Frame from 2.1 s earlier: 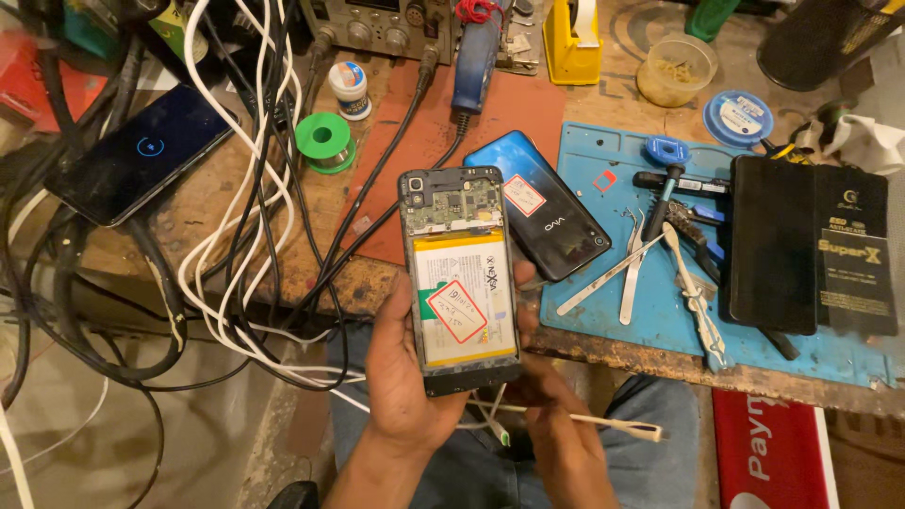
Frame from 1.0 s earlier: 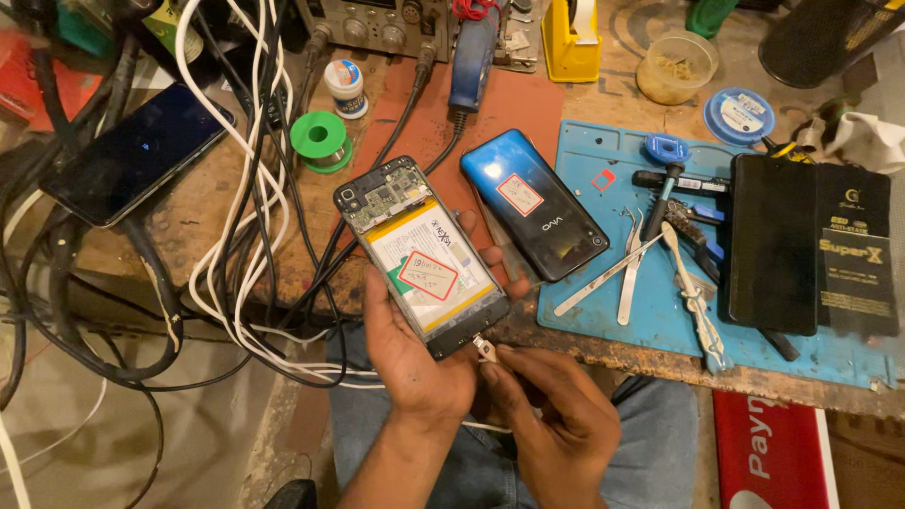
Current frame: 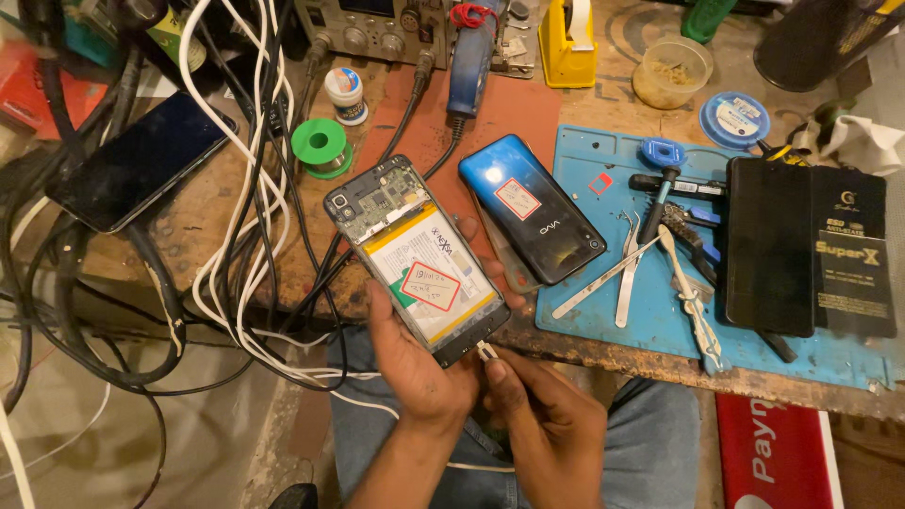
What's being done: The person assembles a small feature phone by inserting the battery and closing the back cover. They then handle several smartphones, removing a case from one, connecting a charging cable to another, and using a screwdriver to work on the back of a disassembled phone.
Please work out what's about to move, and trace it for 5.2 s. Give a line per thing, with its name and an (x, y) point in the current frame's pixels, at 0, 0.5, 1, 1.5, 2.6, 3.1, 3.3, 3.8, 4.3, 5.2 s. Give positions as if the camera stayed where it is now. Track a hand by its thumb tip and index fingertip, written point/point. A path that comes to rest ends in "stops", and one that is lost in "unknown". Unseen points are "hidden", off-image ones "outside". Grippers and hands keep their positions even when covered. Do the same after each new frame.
opened smartphone with exposed battery: (417, 262) (431, 252) (433, 257) stops
white charging cable: (484, 468) (482, 451) stops
left hand: (365, 281)/(434, 222) (378, 268)/(455, 220) (441, 293)/(454, 225) (438, 292)/(457, 227) (444, 294)/(454, 224) (436, 287)/(468, 225) (436, 287)/(464, 224) (436, 287)/(463, 227) (435, 287)/(463, 226) (442, 291)/(461, 224)

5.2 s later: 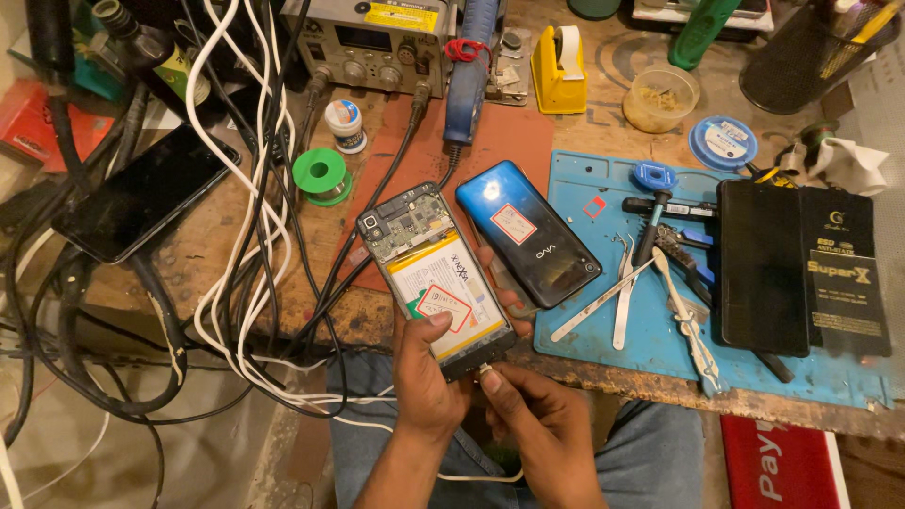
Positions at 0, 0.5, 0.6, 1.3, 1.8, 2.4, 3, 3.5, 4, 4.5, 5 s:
opened smartphone with exposed battery: (436, 280) (436, 282) (433, 284) (418, 285) (415, 284) (421, 284) (434, 274) (458, 286) stops
white charging cable: (478, 478) (478, 478) (478, 475) (476, 461) (482, 471) (340, 376) stops
blue and black Vivo phone: (527, 233) (527, 233) (527, 233) (527, 233) (527, 233) (529, 217) (533, 193) stops
left hand: (440, 317)/(458, 249) (432, 317)/(461, 256) (406, 309)/(466, 251) (385, 305)/(431, 249) (383, 312)/(421, 260) (439, 309)/(414, 248) (464, 303)/(449, 247) (436, 344)/(472, 329) (453, 354)/(464, 325) (457, 326)/(442, 328) (477, 332)/(468, 311)
right hand: (493, 381)/(481, 373) (493, 382)/(483, 372) (487, 383)/(489, 367) (485, 388)/(497, 362) (510, 391)/(539, 367) (529, 301)/(604, 234) (666, 332)/(657, 323) (653, 339)/(633, 338) (633, 333)/(620, 338) (618, 331)/(611, 340) (632, 329)/(620, 332)

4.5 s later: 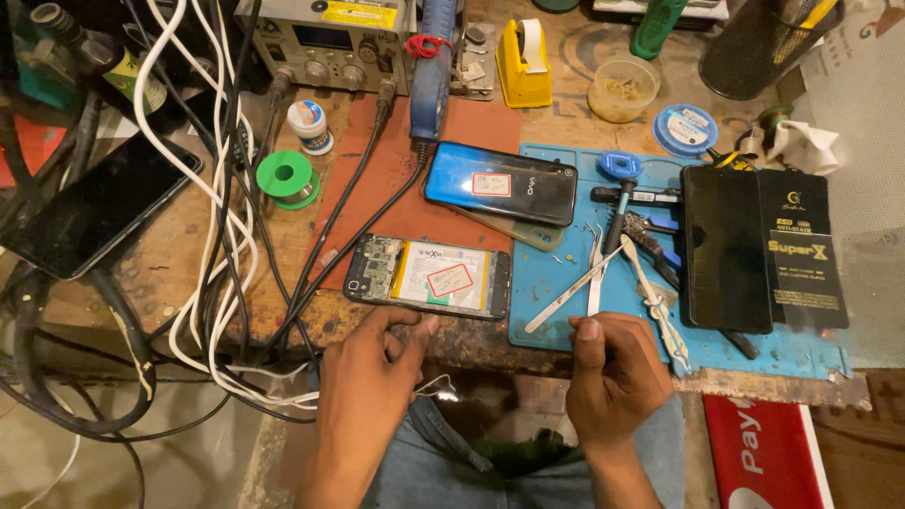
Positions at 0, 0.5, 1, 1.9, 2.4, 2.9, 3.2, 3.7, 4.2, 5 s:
left hand: (433, 322)/(419, 325) (452, 327)/(443, 306) (492, 318)/(484, 301) (488, 320)/(485, 304) (481, 323)/(478, 304) (482, 342)/(471, 335) (480, 340)/(468, 344) (465, 325)/(461, 327) (483, 337)/(477, 311) (466, 304)/(461, 302)
right hand: (590, 318)/(585, 327) (604, 315)/(594, 318) (604, 317)/(597, 324) (628, 325)/(611, 344) (613, 327)/(602, 342) (595, 337)/(586, 348) (596, 342)/(589, 348) (606, 341)/(596, 368) stops

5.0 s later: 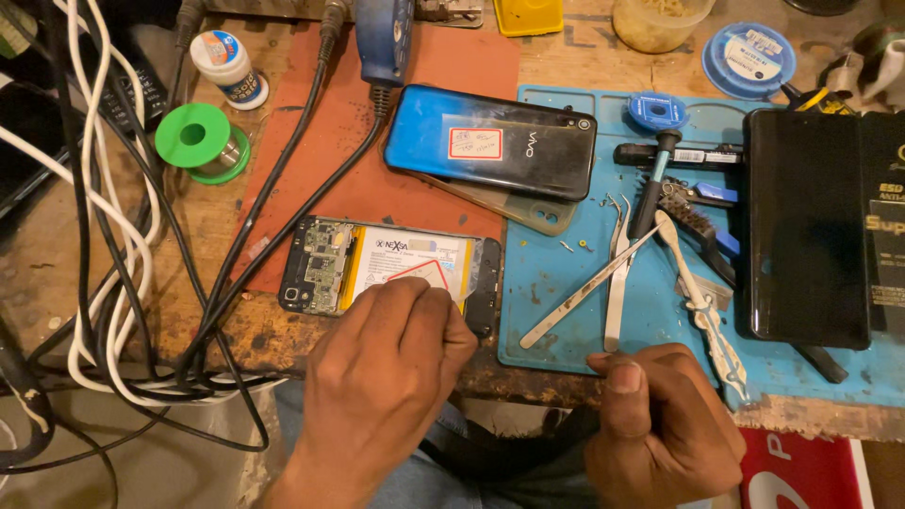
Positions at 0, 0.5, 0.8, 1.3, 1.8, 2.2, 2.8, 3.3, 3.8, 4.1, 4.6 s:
left hand: (442, 303)/(434, 302) (443, 305)/(424, 295) (415, 282)/(404, 271) (427, 300)/(413, 273) (469, 272)/(456, 275) (456, 264)/(444, 259) (442, 268)/(423, 220) (491, 273)/(450, 253) (453, 254)/(444, 254) (442, 259)/(427, 221) (468, 354)/(497, 312)
right hand: (625, 357)/(611, 372) (633, 349)/(611, 364) (630, 344)/(612, 351) (628, 346)/(609, 349) (622, 346)/(604, 349) (621, 352)/(608, 352) (628, 345)/(612, 352) (629, 343)/(611, 359) (632, 346)/(611, 355) (631, 344)/(611, 354) (716, 321)/(731, 311)

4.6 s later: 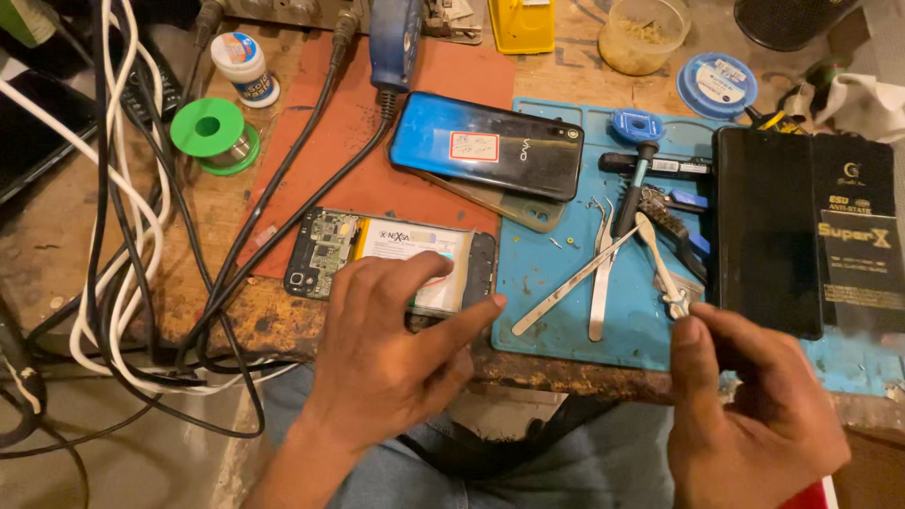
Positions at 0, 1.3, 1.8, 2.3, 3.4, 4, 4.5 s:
black and teal precision screwdriver: (633, 192) (607, 170) (673, 172) (540, 218) (490, 210) (480, 215) (497, 210)
left hand: (461, 345)/(490, 305) (457, 284)/(442, 268) (452, 298)/(456, 249) (460, 300)/(457, 261) (479, 308)/(454, 265) stops
right hand: (687, 317)/(701, 308) (610, 194)/(642, 140) (658, 212)/(752, 161) (537, 248)/(616, 201) (487, 236)/(549, 169) (493, 244)/(546, 176) (509, 226)/(553, 175)

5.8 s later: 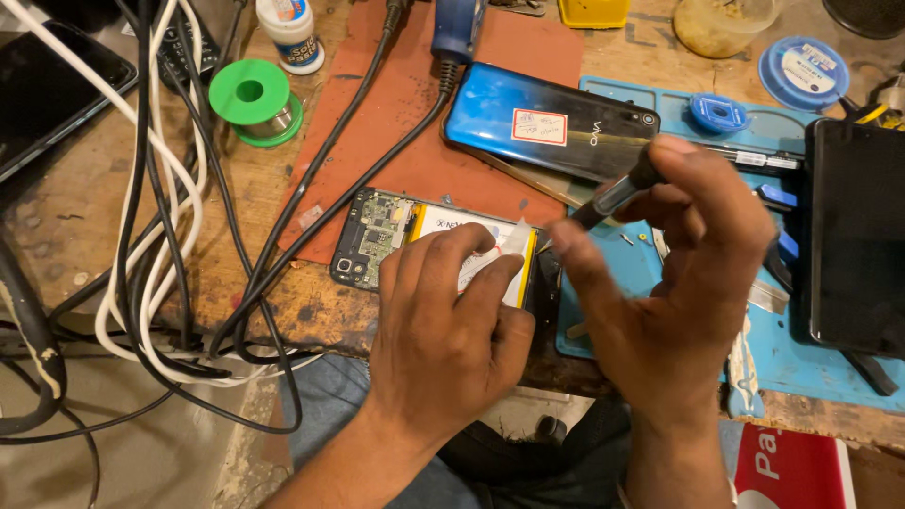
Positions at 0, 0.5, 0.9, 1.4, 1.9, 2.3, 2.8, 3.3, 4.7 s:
black and teal precision screwdriver: (605, 202) (637, 193) (669, 191) (655, 197) (639, 205) (633, 205) (629, 206) (624, 202) (621, 194)
right hand: (570, 231)/(670, 170) (600, 230)/(731, 165) (624, 231)/(757, 185) (615, 226)/(740, 179) (603, 231)/(721, 176) (592, 238)/(703, 185) (596, 231)/(714, 172) (597, 225)/(707, 172) (592, 220)/(685, 168)

